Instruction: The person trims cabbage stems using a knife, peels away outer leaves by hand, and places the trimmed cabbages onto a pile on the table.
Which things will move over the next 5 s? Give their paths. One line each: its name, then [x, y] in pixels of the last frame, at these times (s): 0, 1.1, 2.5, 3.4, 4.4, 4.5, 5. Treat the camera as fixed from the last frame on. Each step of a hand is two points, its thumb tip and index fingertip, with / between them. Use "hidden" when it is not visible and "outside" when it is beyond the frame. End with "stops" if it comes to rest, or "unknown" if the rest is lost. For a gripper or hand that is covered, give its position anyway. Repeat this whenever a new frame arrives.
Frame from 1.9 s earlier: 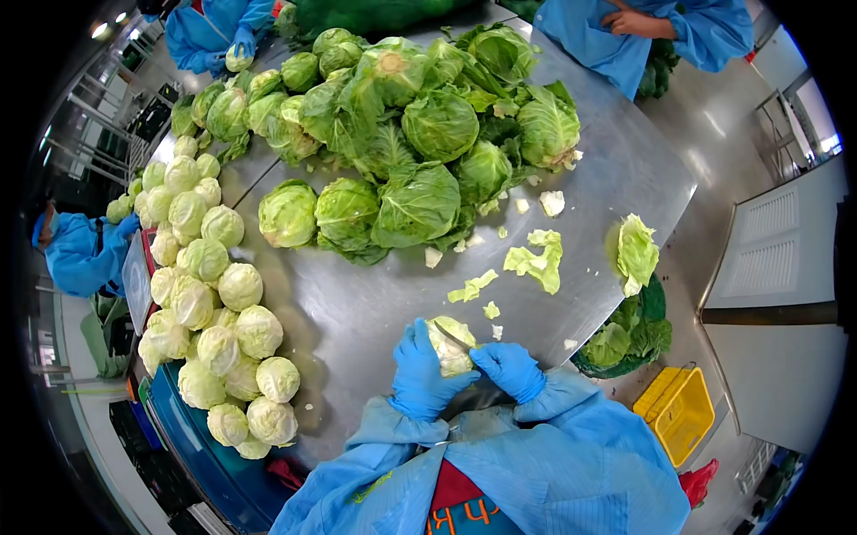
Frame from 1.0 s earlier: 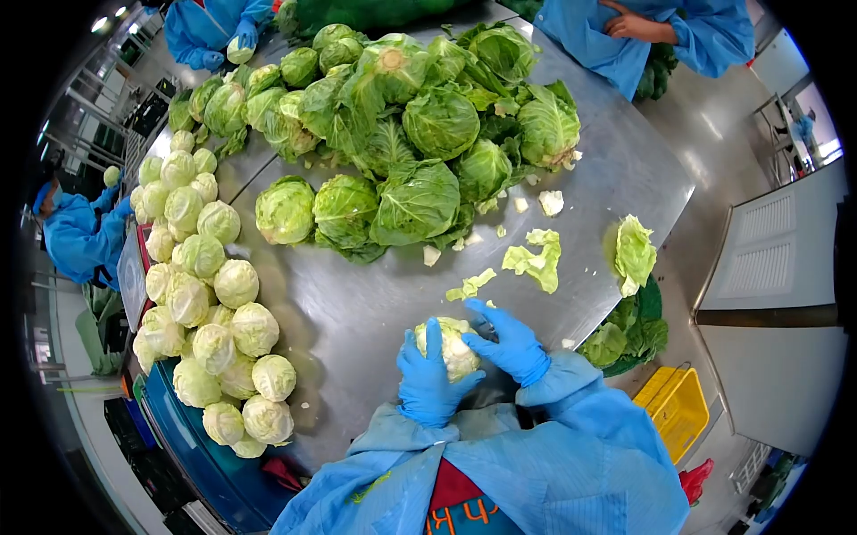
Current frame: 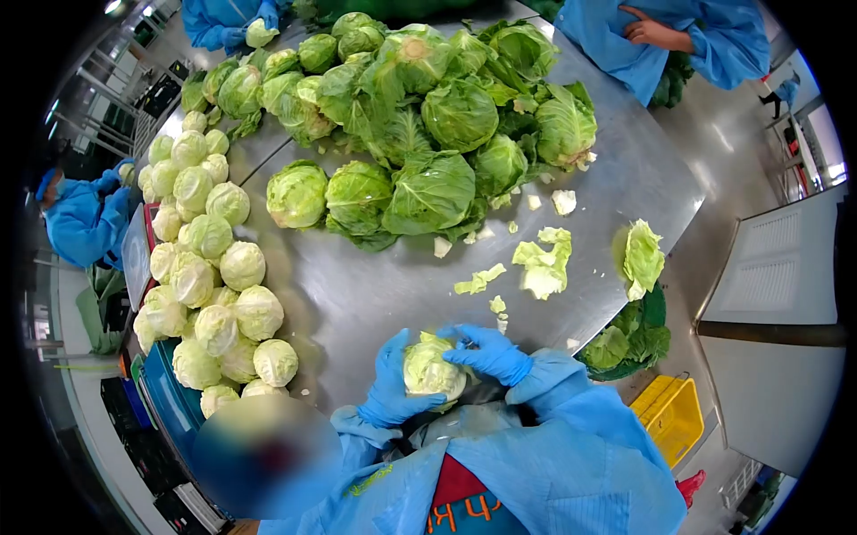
pale green cabbage: [434, 370] [448, 357] [468, 345] [435, 357] [419, 345] [417, 344] [374, 346]
curved knife with wooden handle: [469, 344] [479, 326] [540, 290] hidden hidden hidden [464, 308]
left hand: [438, 398]/[412, 347] [472, 381]/[438, 326] [487, 372]/[459, 319] [453, 386]/[417, 337] [429, 375]/[393, 321] [426, 373]/[393, 323] [326, 344]/[364, 321]
right hand: [450, 351]/[447, 324] [455, 333]/[465, 324] [518, 311]/[522, 312] [480, 290]/[488, 275] [476, 329]/[479, 298] [452, 344]/[448, 316] [454, 303]/[444, 293]

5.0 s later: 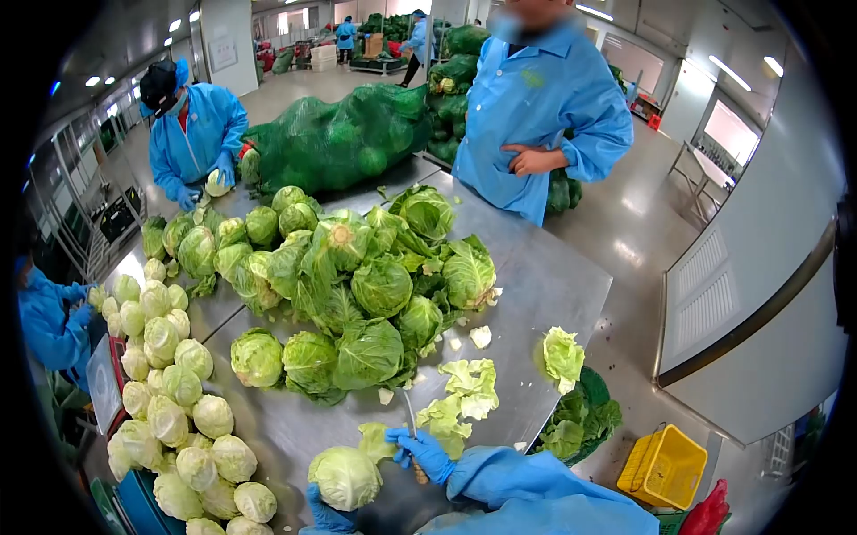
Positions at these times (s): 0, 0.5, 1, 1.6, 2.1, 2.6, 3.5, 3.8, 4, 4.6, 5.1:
pale green cabbage: [344, 477] [377, 473] [406, 483] [402, 448] [396, 464] [403, 454] [410, 446] [408, 447] [410, 451] [399, 471] [406, 470]
curved knife with wooden handle: [414, 439] [535, 437] [496, 431] [440, 418] [419, 437] [417, 461] [419, 440] [429, 430] [418, 425] [408, 436] [400, 445]
broad light green leaf: [376, 440] [379, 434] [380, 440] [386, 414] stops
torn pale green leaf: [470, 377] [525, 361] stops
left hand: [303, 478]/[332, 460] [343, 475]/[364, 456] [380, 468]/[400, 463] [414, 469]/[376, 432] [420, 486]/[369, 451] [423, 468]/[373, 437] [438, 458]/[381, 429] [437, 461]/[385, 429] [438, 465]/[392, 431] [415, 489]/[376, 451] [420, 490]/[390, 451]
right hand: [405, 436]/[395, 430] [551, 403]/[549, 398] [426, 474]/[414, 443] [422, 444]/[433, 427] [410, 458]/[415, 439] [426, 468]/[435, 466] [426, 447]/[435, 451] [427, 446]/[432, 438] [420, 443]/[421, 425] [444, 408]/[452, 394] [411, 456]/[406, 445]

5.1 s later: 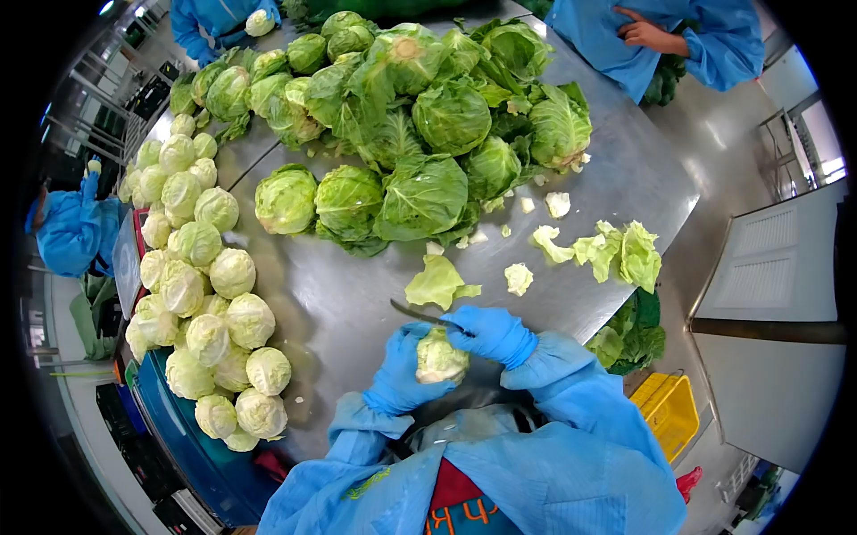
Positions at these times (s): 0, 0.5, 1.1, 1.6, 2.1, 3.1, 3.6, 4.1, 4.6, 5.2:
pale green cabbage: [441, 357] [414, 368] [399, 365] [400, 361] [402, 366] [416, 374] [419, 375] [396, 379] [342, 376] [309, 394]
curved knife with wooden handle: [441, 321] hidden hidden [445, 325] [466, 316] [521, 290] [479, 339] [444, 342] [418, 344] [462, 300]
broad light green leaf: [437, 282] [437, 282] [437, 282] [437, 282] [437, 282] [437, 282] [437, 282] [437, 282] [413, 328] hidden
whitish cabbage leaf: hidden [513, 280] [508, 286] [508, 286] [508, 286] [508, 286] [508, 286] [508, 286] [508, 286] [595, 268]
broad light green leaf: hidden hidden hidden hidden [459, 311] [475, 278] [475, 278] [475, 278] [463, 317] hidden
left hand: [451, 384]/[427, 330] [414, 403]/[393, 332] [389, 370]/[386, 348] [400, 386]/[372, 340] [384, 390]/[377, 347] [416, 412]/[399, 335] [420, 409]/[404, 339] [375, 395]/[389, 349] [328, 385]/[345, 353] [292, 403]/[295, 371]
right hand: [450, 339]/[447, 322] [479, 320]/[480, 291] [431, 334]/[439, 331] [425, 350]/[430, 334] [478, 302]/[481, 284] [485, 323]/[473, 313] [457, 350]/[453, 341] [472, 319]/[462, 294] [439, 341]/[424, 320] [603, 298]/[608, 276]

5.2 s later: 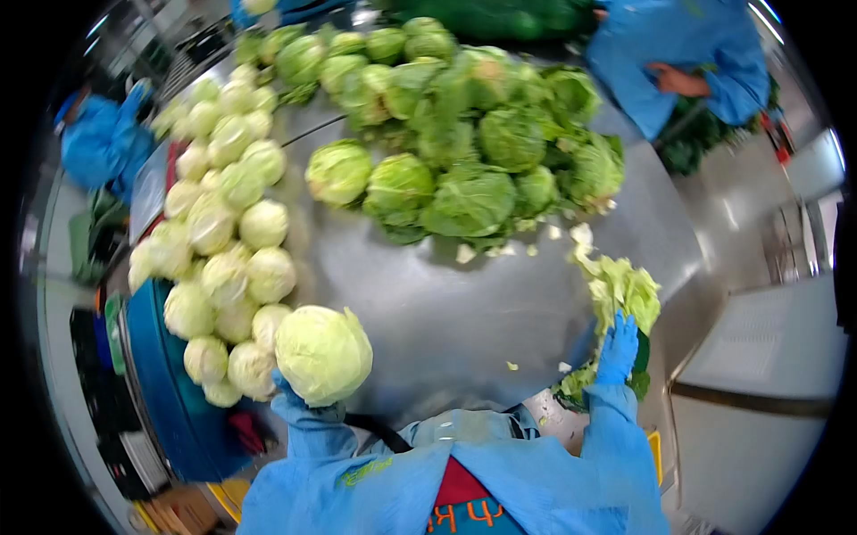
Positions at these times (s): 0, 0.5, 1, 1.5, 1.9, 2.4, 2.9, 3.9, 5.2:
pale green cabbage: [323, 354] [214, 455] [250, 516] outside outside [207, 500] [198, 486] [212, 448] [317, 390]
curved knife with wooden handle: [481, 303] [518, 277] [534, 275] [534, 275] [534, 275] [534, 275] [534, 275] [534, 275] [525, 270]
dark red cloth: [246, 429] [246, 429] [246, 429] [246, 429] [250, 437] [307, 389] [381, 386] [546, 358] [250, 418]
left hand: [305, 359]/[313, 330] [220, 427]/[191, 421] [245, 492]/[215, 489] outside/[205, 528] outside/[206, 531] [196, 493]/[182, 481] [190, 478]/[185, 455] [236, 438]/[214, 421] [285, 410]/[302, 376]
right hand: [604, 329]/[613, 310] [519, 299]/[522, 270] [468, 352]/[462, 327] [303, 436]/[291, 422] [240, 436]/[234, 418] [290, 425]/[273, 406] [481, 301]/[482, 286] [554, 352]/[570, 339] [533, 289]/[534, 268]

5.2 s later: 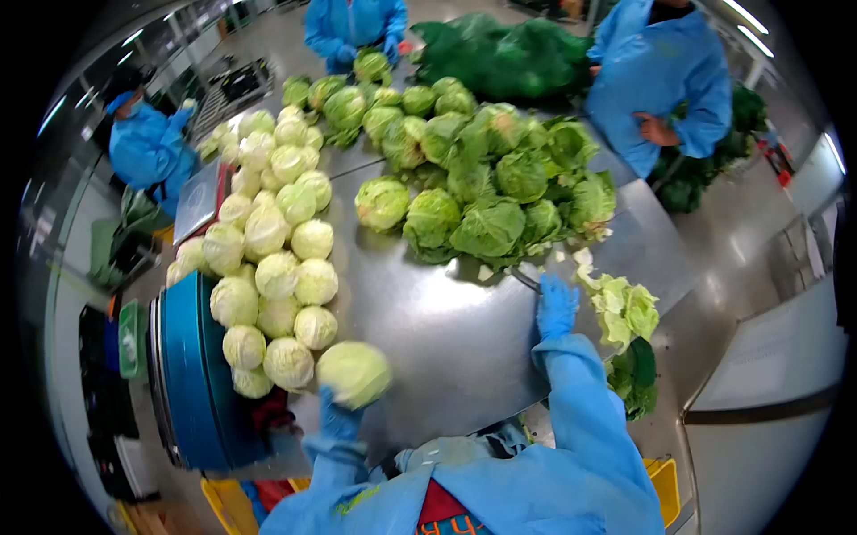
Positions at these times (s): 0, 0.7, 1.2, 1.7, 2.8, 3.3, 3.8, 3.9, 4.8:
pale green cabbage: [354, 373] [479, 318] [436, 315] [447, 323] [500, 320] [504, 317] [500, 323] [497, 324] [445, 321]
curved knife with wooden handle: [536, 286] [536, 315] [510, 316] [517, 316] [503, 335] [507, 328] [543, 293] [544, 295] [524, 321]
left hand: [323, 386]/[340, 362] [495, 319]/[449, 299] [406, 307]/[437, 298] [421, 316]/[435, 312] [516, 336]/[481, 294] [523, 334]/[487, 297] [512, 343]/[484, 297] [506, 345]/[480, 298] [462, 318]/[449, 300]
right hand: [543, 298]/[542, 280] [535, 318]/[533, 307] [510, 313]/[508, 298] [514, 325]/[512, 306] [518, 340]/[527, 348] [520, 332]/[530, 342] [549, 296]/[543, 316] [549, 298]/[543, 317] [520, 321]/[513, 320]

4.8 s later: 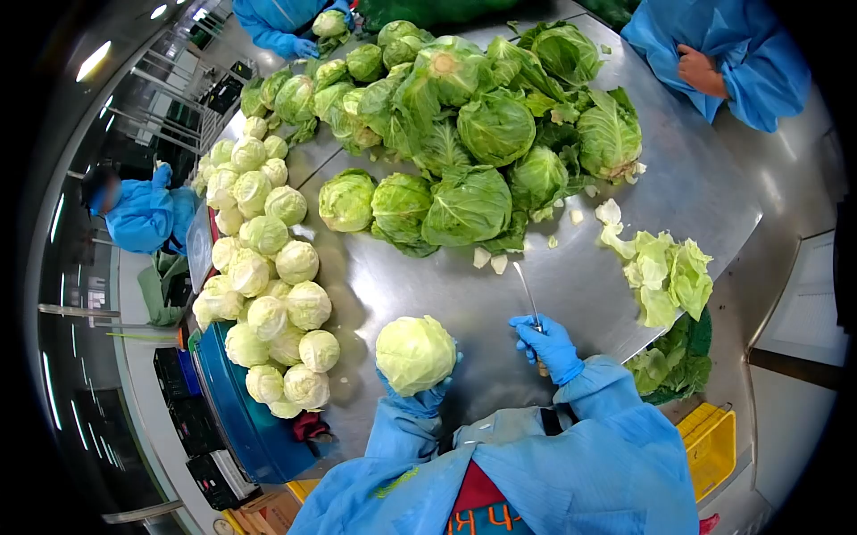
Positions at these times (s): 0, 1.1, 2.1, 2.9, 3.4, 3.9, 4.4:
pale green cabbage: [415, 353] [458, 367] [473, 338] [466, 312] [470, 313] [479, 331] [490, 326]
curved knife with wooden handle: [533, 316] [524, 359] [534, 319] [558, 323] [520, 290] [530, 300] [532, 336]
small green leaf strip: hidden hidden [511, 339] [517, 359] [517, 359] [517, 359] [530, 348]
left hand: [431, 350]/[421, 323] [406, 357]/[456, 336] [439, 342]/[458, 331] [486, 343]/[438, 296] [491, 344]/[451, 289] [497, 364]/[450, 311] [513, 347]/[490, 302]
right hand: [519, 327]/[513, 323] [506, 379]/[500, 372] [519, 339]/[517, 332] [534, 343]/[527, 319] [501, 310]/[504, 300] [508, 321]/[512, 323] [490, 365]/[494, 341]

